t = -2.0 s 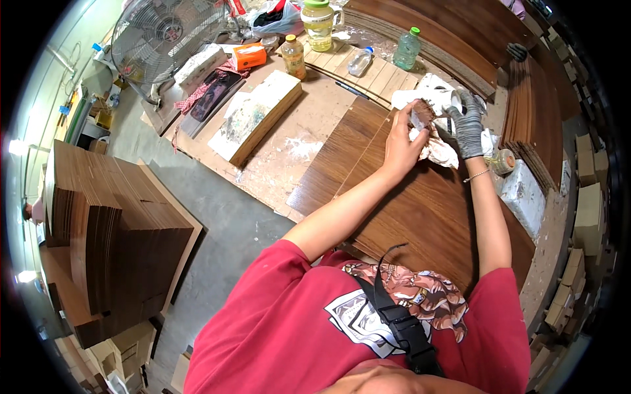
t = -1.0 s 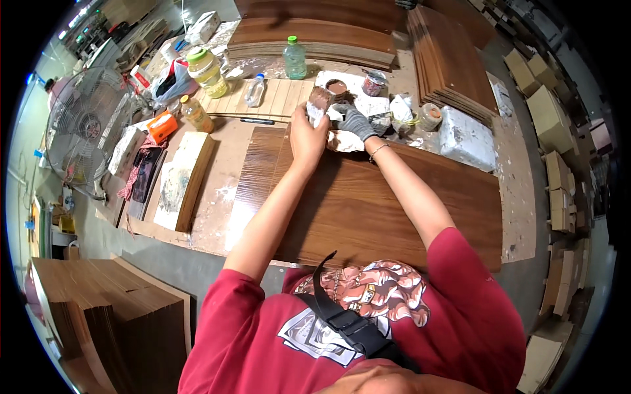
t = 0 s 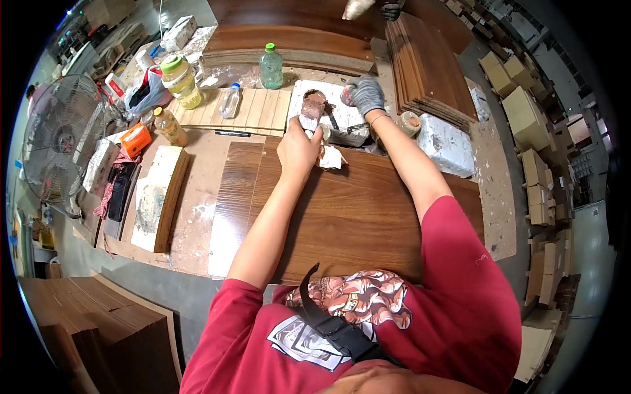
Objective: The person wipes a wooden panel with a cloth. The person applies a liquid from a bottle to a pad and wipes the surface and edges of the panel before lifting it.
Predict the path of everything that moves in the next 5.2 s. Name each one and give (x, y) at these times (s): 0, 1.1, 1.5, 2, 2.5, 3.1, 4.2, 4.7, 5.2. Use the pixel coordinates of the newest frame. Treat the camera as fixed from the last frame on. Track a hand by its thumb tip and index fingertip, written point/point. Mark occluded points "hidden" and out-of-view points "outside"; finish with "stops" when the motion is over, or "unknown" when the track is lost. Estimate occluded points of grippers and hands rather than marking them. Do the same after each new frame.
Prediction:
white scraper card with brown filler: (312, 112) (318, 118) (323, 120) (322, 120) (310, 122) (320, 119) (317, 117) (321, 115) (325, 118)
thin metal spatula: hidden (346, 88) (338, 90) (329, 94) (321, 99) (332, 96) (322, 127) (331, 120) (337, 114)
left hand: (319, 129)/(297, 120) (321, 131)/(300, 120) (327, 134)/(308, 123) (324, 134)/(307, 123) (322, 134)/(304, 123) (324, 132)/(305, 122) (320, 129)/(303, 113) (319, 130)/(304, 111) (323, 131)/(309, 111)
right hand: (348, 91)/(347, 89) (346, 93)/(343, 87) (341, 89)/(340, 90) (331, 91)/(338, 92) (338, 91)/(339, 94) (353, 97)/(349, 97) (354, 132)/(346, 121) (355, 123)/(350, 114) (355, 108)/(352, 109)

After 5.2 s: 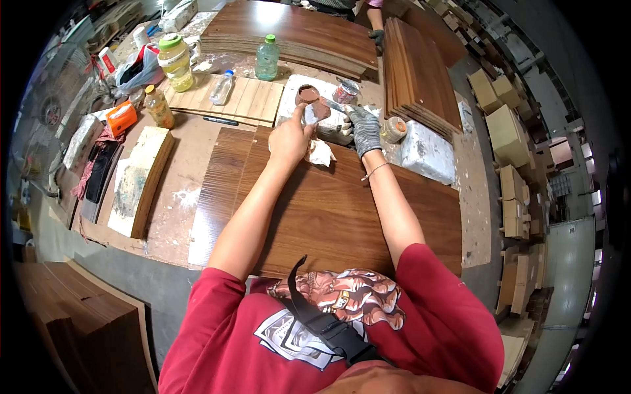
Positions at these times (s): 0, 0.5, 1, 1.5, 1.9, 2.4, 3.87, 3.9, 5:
thin metal spatula: (337, 107) (335, 114) (343, 109) (337, 111) (336, 117) stops
right hand: (346, 106)/(342, 107) (349, 115)/(346, 115) (353, 116)/(350, 109) (349, 129)/(343, 116) (351, 135)/(345, 122) (353, 125)/(349, 119) (347, 137)/(341, 122) (345, 140)/(339, 125) (350, 140)/(344, 127)

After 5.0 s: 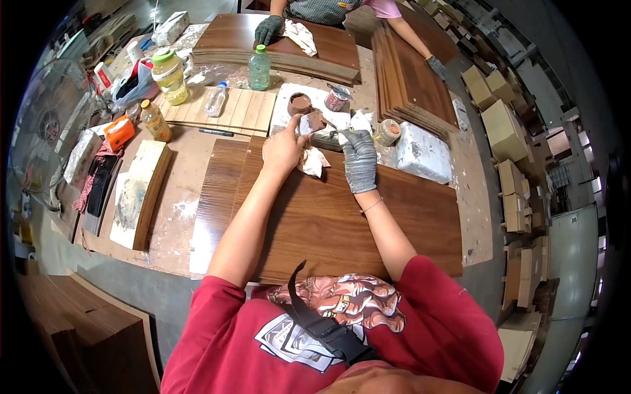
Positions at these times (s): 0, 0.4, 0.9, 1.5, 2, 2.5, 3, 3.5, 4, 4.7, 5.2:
white scraper card with brown filler: (312, 122) (304, 120) (299, 114) (300, 113) (287, 109) (284, 109) (293, 108) (332, 131) (311, 150) (267, 126) (269, 127)
stained white cloth: (314, 163) (314, 163) (314, 163) (314, 163) (314, 163) (314, 163) (314, 163) (314, 163) (314, 163) (296, 204) (296, 203)
thin metal spatula: (332, 126) (342, 132) (336, 93) stops
tall white cylindrical container: hidden hidden hidden hidden (339, 120) (317, 89) (309, 88) stops
left hand: (310, 135)/(298, 116) (307, 131)/(286, 121) (303, 125)/(281, 121) (303, 124)/(281, 121) (292, 117)/(275, 116) (291, 115)/(274, 117) (298, 117)/(277, 112) (333, 141)/(312, 128) (321, 175)/(301, 152) (302, 235)/(302, 208) (303, 236)/(304, 208)
right hand: (346, 146)/(339, 133) (355, 147)/(350, 135) (328, 116)/(328, 111) (301, 135)/(299, 125) (340, 112)/(354, 97) (320, 85)/(339, 69) (315, 95)/(329, 69) (350, 141)/(332, 138) (324, 157)/(315, 144) (263, 129)/(273, 124) (264, 134)/(272, 126)

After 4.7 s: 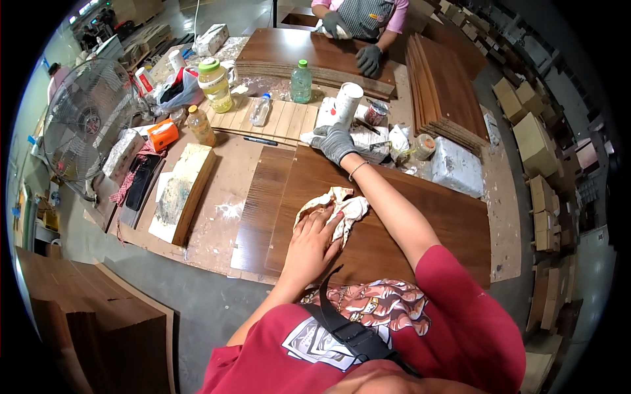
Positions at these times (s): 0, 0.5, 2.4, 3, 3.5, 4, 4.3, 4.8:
white scraper card with brown filler: (309, 138) (310, 139) (396, 165) (401, 165) (411, 170) (421, 177) (435, 178) (473, 196)
right hand: (304, 140)/(314, 136) (306, 144)/(313, 137) (394, 167)/(401, 162) (400, 167)/(406, 162) (408, 172)/(417, 168) (425, 181)/(431, 175) (439, 179)/(443, 175) (472, 194)/(477, 194)

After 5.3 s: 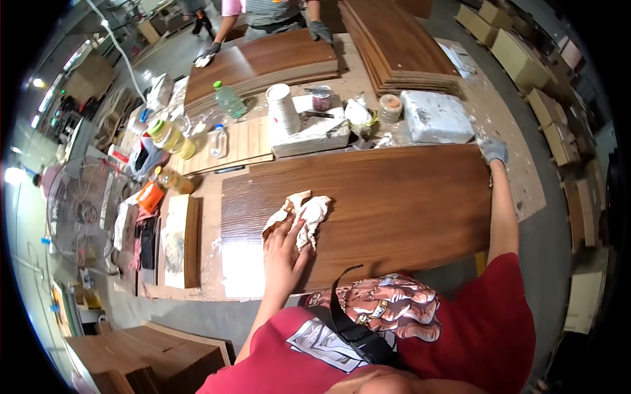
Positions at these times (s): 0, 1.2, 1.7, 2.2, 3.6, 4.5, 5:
white scraper card with brown filler: (480, 141) (478, 164) (453, 159) hidden hidden hidden hidden
stained white cloth: (298, 217) (262, 199) (246, 206) (324, 205) (299, 211) (271, 243) (313, 221)
small bottle of amber liquid with yellow cap: (175, 180) (175, 180) (175, 180) (175, 180) (172, 179) (148, 172) (241, 258)
left hand: (307, 248)/(301, 222) (271, 218)/(255, 203) (257, 223)/(241, 206) (310, 215)/(301, 189) (172, 174)/(167, 172) (142, 167)/(129, 163) (253, 256)/(235, 229)
right hand: (477, 141)/(485, 143) (479, 164)/(482, 162) (452, 160)/(452, 159) (356, 205)/(350, 162) (303, 234)/(288, 201) (296, 221)/(281, 229) (313, 192)/(290, 197)

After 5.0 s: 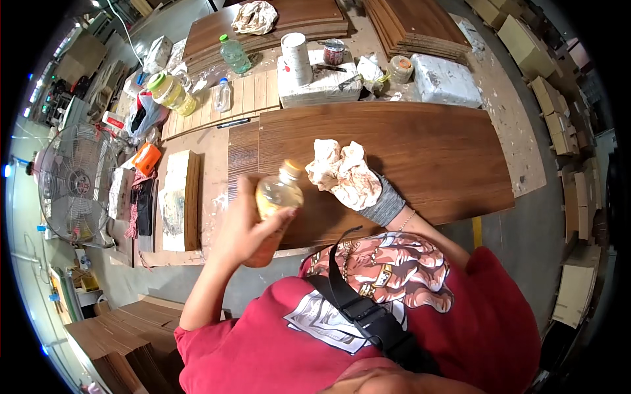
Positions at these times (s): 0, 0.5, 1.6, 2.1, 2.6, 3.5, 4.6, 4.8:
stained white cloth: (343, 173) (338, 174) (334, 173) (336, 134) (392, 115) (287, 157) (390, 96) (435, 101)
small bottle of amber liquid with yellow cap: (273, 212) (307, 210) (307, 204) (232, 169) (198, 184) (209, 194) stops
left hand: (285, 210)/(260, 180) (322, 222)/(297, 184) (321, 217)/(299, 180) (244, 171)/(216, 147) (203, 176)/(180, 177) (364, 221)/(364, 206) unknown
right hand: (344, 144)/(319, 148) (334, 176)/(313, 173) (344, 168)/(326, 162) (347, 113)/(319, 110) (387, 98)/(388, 95) (284, 170)/(274, 144) (375, 100)/(380, 88) (421, 96)/(430, 90)

